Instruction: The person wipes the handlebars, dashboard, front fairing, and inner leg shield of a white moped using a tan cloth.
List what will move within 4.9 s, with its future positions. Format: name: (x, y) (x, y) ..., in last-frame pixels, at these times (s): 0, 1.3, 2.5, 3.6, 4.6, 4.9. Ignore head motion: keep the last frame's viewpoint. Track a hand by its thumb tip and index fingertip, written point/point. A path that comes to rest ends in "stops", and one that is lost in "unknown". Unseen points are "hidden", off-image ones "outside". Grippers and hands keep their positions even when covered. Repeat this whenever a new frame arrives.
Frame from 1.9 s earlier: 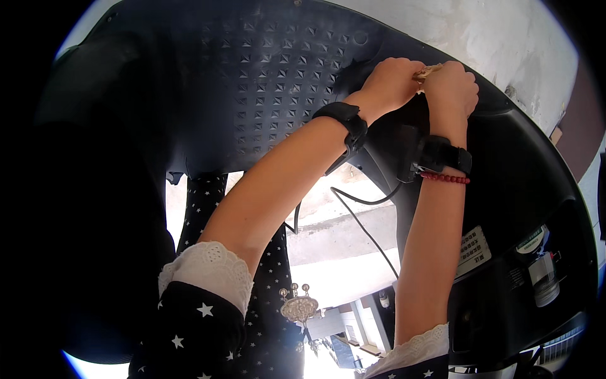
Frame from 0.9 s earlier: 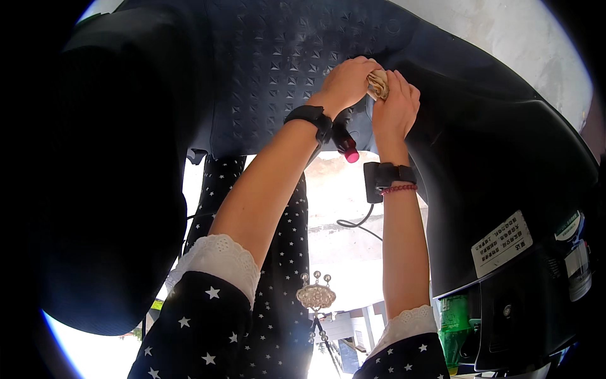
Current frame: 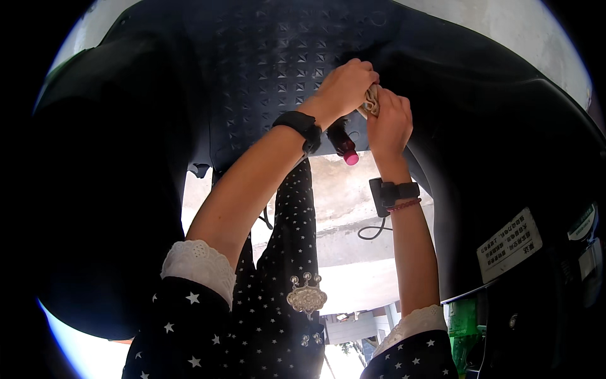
tan cloth: (370, 100) (370, 129) (313, 201) (417, 157) (355, 167) (345, 176)
left hand: (362, 86)/(374, 82) (357, 116)/(363, 111) (299, 201)/(304, 182) (402, 170)/(407, 166) (353, 181)/(360, 179) (338, 193)/(341, 195)
right hand: (375, 106)/(376, 89) (374, 130)/(374, 124) (321, 207)/(315, 194) (420, 154)/(433, 155) (356, 163)/(360, 155) (350, 179)/(357, 177)

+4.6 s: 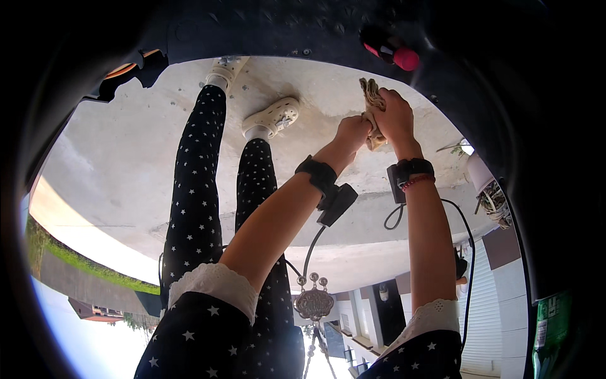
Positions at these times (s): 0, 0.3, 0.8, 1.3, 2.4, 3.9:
tan cloth: (373, 110) (360, 117) (482, 175) (483, 158) (288, 105) (279, 364)
left hand: (368, 128)/(377, 128) (348, 140)/(350, 144) (455, 179)/(451, 173) (460, 163)/(454, 167) (295, 122)/(304, 112) (265, 361)/(247, 363)
right hand: (376, 104)/(381, 94) (367, 122)/(376, 121) (482, 187)/(502, 181) (482, 166)/(497, 155) (305, 101)/(290, 84) (291, 365)/(293, 352)

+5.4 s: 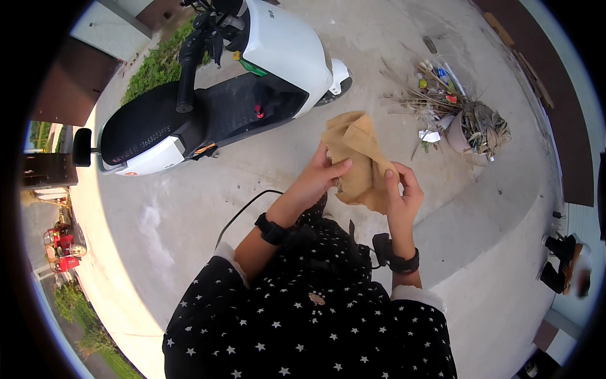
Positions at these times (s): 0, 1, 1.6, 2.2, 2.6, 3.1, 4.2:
tan cloth: (359, 159) (422, 13) outside outside outside outside outside
left hand: (349, 161)/(345, 133) (416, 10)/(418, 15) outside outside outside outside outside
right hand: (387, 173)/(389, 165) (424, 26)/(430, 18) outside outside outside outside outside

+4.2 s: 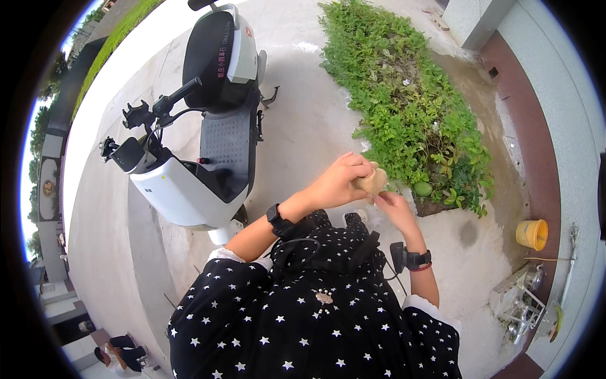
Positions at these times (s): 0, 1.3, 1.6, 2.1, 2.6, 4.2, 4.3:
tan cloth: (374, 181) (260, 78) (253, 109) (242, 136) (226, 146) (189, 159) (189, 161)
left hand: (366, 195)/(368, 178) (252, 77)/(251, 71) (246, 113)/(244, 109) (242, 137)/(230, 135) (228, 149)/(210, 144) (189, 162)/(187, 158) (191, 164)/(189, 161)
right hand: (374, 198)/(373, 193) (265, 80)/(263, 79) (256, 102)/(254, 104) (239, 128)/(239, 133) (227, 144)/(223, 148) (187, 164)/(183, 163) (189, 168)/(185, 167)

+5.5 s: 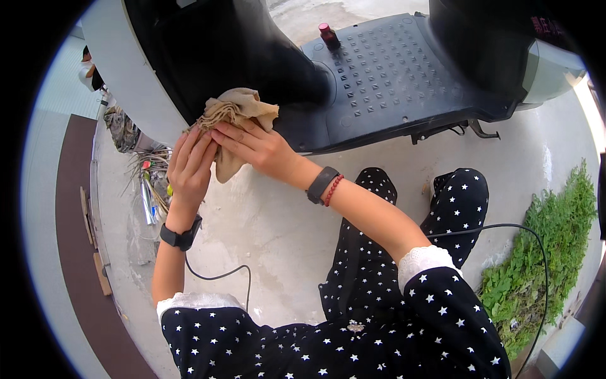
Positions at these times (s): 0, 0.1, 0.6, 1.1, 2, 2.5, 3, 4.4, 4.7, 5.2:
tan cloth: (237, 117) (238, 118) (281, 74) (254, 119) (253, 120) (253, 122) (249, 126) (321, 115) (336, 115) (304, 125)
left hand: (208, 149)/(213, 138) (209, 148)/(214, 135) (266, 59)/(266, 60) (224, 133)/(239, 123) (225, 161)/(236, 132) (241, 153)/(242, 133) (262, 156)/(247, 131) (316, 140)/(314, 122) (329, 137)/(330, 129) (280, 132)/(285, 113)
right hand: (233, 150)/(214, 134) (238, 149)/(217, 132) (282, 98)/(267, 62) (220, 155)/(235, 114) (236, 166)/(238, 131) (250, 164)/(247, 135) (271, 158)/(256, 130) (327, 135)/(325, 121) (336, 132)/(336, 122) (292, 137)/(286, 115)

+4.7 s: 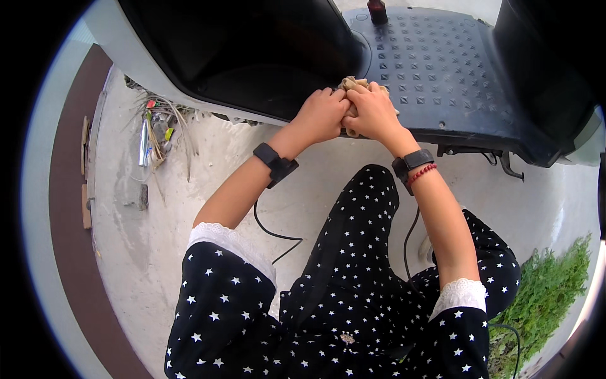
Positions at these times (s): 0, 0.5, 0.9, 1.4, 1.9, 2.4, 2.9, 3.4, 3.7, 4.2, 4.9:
tan cloth: (354, 95) (304, 99) (365, 113) (426, 110) (424, 120) (449, 148) (451, 139) (472, 132) (491, 141) (593, 138) (568, 94)
left hand: (337, 121)/(341, 110) (267, 101)/(279, 77) (321, 127)/(332, 104) (396, 134)/(397, 113) (415, 128)/(419, 114) (454, 126)/(457, 113) (458, 117)/(464, 108) (467, 106)/(469, 101) (496, 127)/(494, 115) (578, 120)/(582, 132) (554, 113)/(553, 113)
right hand: (348, 117)/(351, 104) (284, 112)/(282, 80) (334, 130)/(332, 104) (408, 133)/(402, 119) (426, 151)/(432, 119) (477, 135)/(466, 115) (488, 131)/(471, 117) (507, 145)/(481, 125) (513, 141)/(497, 127) unknown

